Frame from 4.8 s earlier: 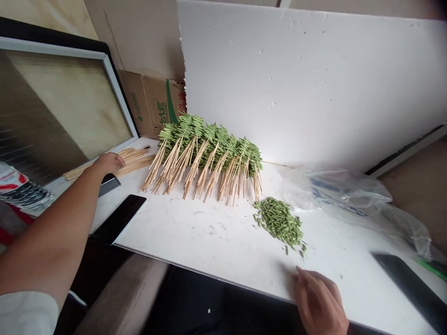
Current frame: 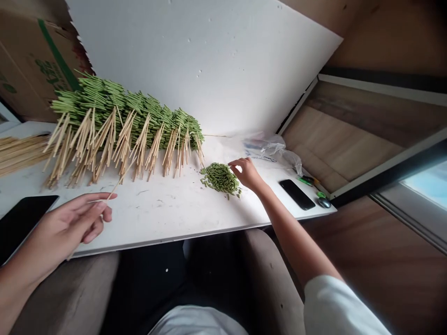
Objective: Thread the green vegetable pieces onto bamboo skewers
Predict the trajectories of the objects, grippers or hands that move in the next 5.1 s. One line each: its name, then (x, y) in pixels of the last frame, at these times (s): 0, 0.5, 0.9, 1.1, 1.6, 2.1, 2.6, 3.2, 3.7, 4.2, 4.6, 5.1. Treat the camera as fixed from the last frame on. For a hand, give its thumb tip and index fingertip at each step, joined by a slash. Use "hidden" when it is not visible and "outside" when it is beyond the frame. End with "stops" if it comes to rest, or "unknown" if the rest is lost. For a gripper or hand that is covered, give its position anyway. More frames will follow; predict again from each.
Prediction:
bamboo skewer: (102, 207) (141, 202) (139, 198) (142, 200) (143, 202) (170, 195) (181, 212) (188, 219) stops
green vegetable piece: hidden hidden hidden hidden (222, 157) (239, 176) (231, 196) (223, 201) (222, 204) (222, 204) stops
left hand: (106, 209)/(118, 197) (130, 213)/(134, 206) (129, 208)/(134, 203) (131, 211)/(137, 205) (134, 212)/(140, 206) (163, 203)/(167, 198) (177, 221)/(179, 215) (184, 229)/(185, 223) (184, 231)/(186, 225) (183, 230)/(185, 226) stops
right hand: (232, 167)/(229, 166) (224, 166)/(224, 167) (224, 164)/(221, 165) (223, 166)/(221, 167) (223, 162)/(223, 162) (238, 181)/(238, 179) (234, 195)/(233, 191) (232, 199)/(227, 196) (229, 203)/(227, 199) (227, 207)/(229, 201) (226, 209)/(229, 204) (225, 208)/(225, 204)

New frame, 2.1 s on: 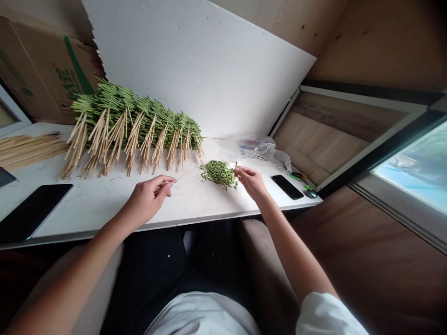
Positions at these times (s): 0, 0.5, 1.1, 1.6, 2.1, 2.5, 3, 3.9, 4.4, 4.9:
bamboo skewer: (177, 180) (188, 194) (193, 200) (194, 202) (194, 202) (193, 202) (193, 202) (193, 200) stops
green vegetable piece: (236, 166) (230, 182) (223, 185) (223, 187) stops
left hand: (173, 185)/(174, 183) (185, 199)/(185, 198) (191, 206)/(191, 205) (191, 207)/(191, 207) (190, 208)/(191, 207) (189, 209)/(191, 208) (188, 208)/(191, 207) (186, 206)/(188, 207) (184, 205)/(186, 209) (181, 203)/(185, 207)
right hand: (235, 169)/(236, 169) (233, 179)/(231, 179) (231, 182)/(227, 182) (228, 186)/(227, 184) (227, 188)/(228, 185) (226, 189)/(228, 188) (225, 189)/(225, 188) (227, 186)/(226, 187) (226, 189)/(225, 189) (225, 189)/(224, 184)

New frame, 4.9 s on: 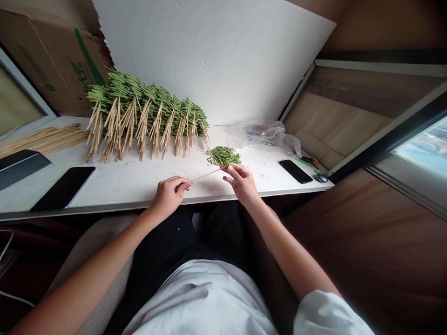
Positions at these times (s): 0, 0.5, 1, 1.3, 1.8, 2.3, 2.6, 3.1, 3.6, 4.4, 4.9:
bamboo skewer: (197, 179) (198, 181) (197, 178) (197, 179) (197, 179) (196, 179) (196, 180) (197, 182) (199, 185) (183, 173) (179, 171)
green vegetable piece: (224, 167) (230, 168) (230, 165) (229, 165) (229, 167) (228, 168) (227, 169) (221, 172) (208, 179) (190, 166) (186, 165)
left hand: (189, 182)/(192, 186) (190, 183)/(193, 187) (189, 182)/(191, 185) (190, 183)/(192, 186) (189, 183)/(192, 187) (186, 182)/(191, 187) (186, 183)/(191, 187) (187, 185)/(193, 189) (191, 188)/(196, 194) (179, 175)/(181, 179) (173, 174)/(176, 178)
right hand: (229, 168)/(228, 165) (230, 166)/(229, 168) (236, 164)/(235, 161) (235, 164)/(233, 163) (233, 165)/(233, 164) (231, 167)/(231, 166) (230, 168)/(231, 167) (224, 171)/(223, 173) (211, 182)/(211, 182) (229, 140)/(229, 141) (219, 146)/(221, 142)

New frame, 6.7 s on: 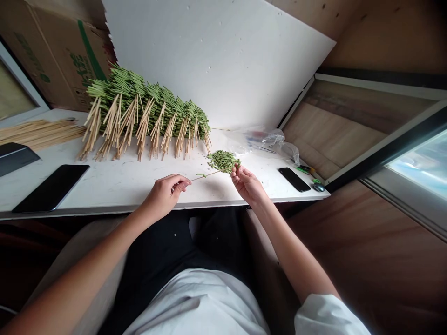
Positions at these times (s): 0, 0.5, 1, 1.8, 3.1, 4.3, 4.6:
bamboo skewer: (195, 179) (195, 179) (194, 179) (194, 178) (198, 185) (182, 174) (183, 175)
green vegetable piece: (201, 175) (201, 175) (201, 175) (201, 175) (205, 179) (189, 168) (189, 169)
green vegetable piece: (235, 168) (239, 168) (230, 169) (232, 169) (209, 181) (194, 172) (194, 173)
left hand: (188, 182)/(190, 186) (188, 182)/(190, 185) (188, 181)/(189, 185) (186, 182)/(189, 186) (188, 187)/(193, 191) (175, 175)/(179, 178) (175, 176)/(180, 178)
right hand: (235, 166)/(239, 169) (238, 163)/(239, 167) (233, 166)/(234, 167) (237, 166)/(232, 168) (221, 176)/(217, 180) (232, 143)/(229, 143) (220, 148)/(226, 145)

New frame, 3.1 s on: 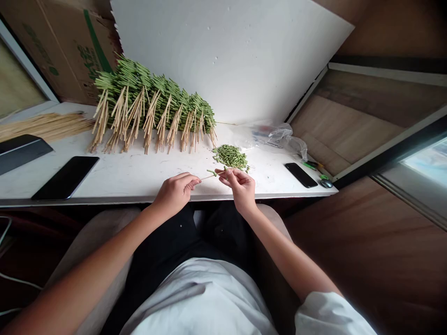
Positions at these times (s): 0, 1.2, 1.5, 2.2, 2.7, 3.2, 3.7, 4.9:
bamboo skewer: (205, 178) (189, 167) (190, 168) (189, 168) (191, 169) (196, 171) stops
green vegetable piece: (211, 172) (196, 161) (196, 162) (196, 161) (198, 162) (202, 165) stops
green vegetable piece: (216, 174) (201, 166) (201, 166) (201, 166) (202, 167) (206, 170) stops
green vegetable piece: hidden hidden hidden hidden (238, 140) (244, 156) (237, 165) (234, 166)
left hand: (195, 180)/(199, 184) (182, 168)/(186, 171) (182, 169)/(186, 172) (182, 168)/(186, 171) (183, 169)/(188, 172) (188, 171)/(191, 175) stops
right hand: (228, 169)/(223, 173) (238, 137)/(235, 138) (226, 142)/(232, 140) (221, 141)/(226, 136) (236, 137)/(237, 143) (244, 152)/(240, 156) (240, 161)/(234, 164) (236, 165)/(233, 163)

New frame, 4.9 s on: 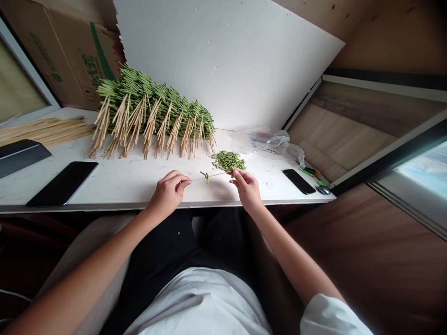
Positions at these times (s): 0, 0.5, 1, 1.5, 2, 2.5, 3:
green vegetable piece: (233, 173) (233, 175) (231, 177) (216, 185) (218, 181) (237, 172) (233, 173)
right hand: (235, 172)/(232, 170) (235, 171)/(231, 174) (234, 172)/(230, 179) (218, 181)/(216, 184) (219, 182)/(219, 178) (238, 170)/(237, 168) (237, 171)/(235, 172)

